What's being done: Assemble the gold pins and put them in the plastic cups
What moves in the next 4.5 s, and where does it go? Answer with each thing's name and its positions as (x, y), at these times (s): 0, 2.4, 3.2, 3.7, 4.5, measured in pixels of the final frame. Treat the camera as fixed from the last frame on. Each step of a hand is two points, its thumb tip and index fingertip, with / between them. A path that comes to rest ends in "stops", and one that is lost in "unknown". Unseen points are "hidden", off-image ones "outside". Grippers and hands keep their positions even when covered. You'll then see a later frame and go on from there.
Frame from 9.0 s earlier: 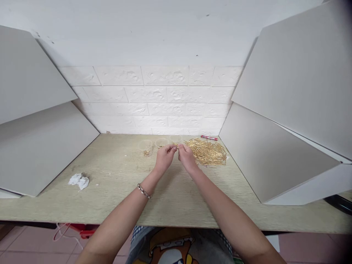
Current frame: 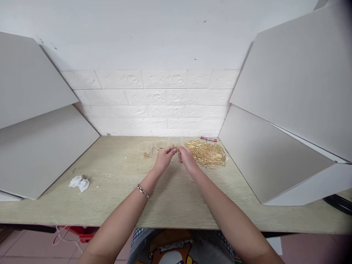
right hand: (179, 145)/(179, 153) (180, 145)/(180, 153) (174, 150)/(171, 150) (174, 150)/(172, 150) (178, 149)/(176, 149)

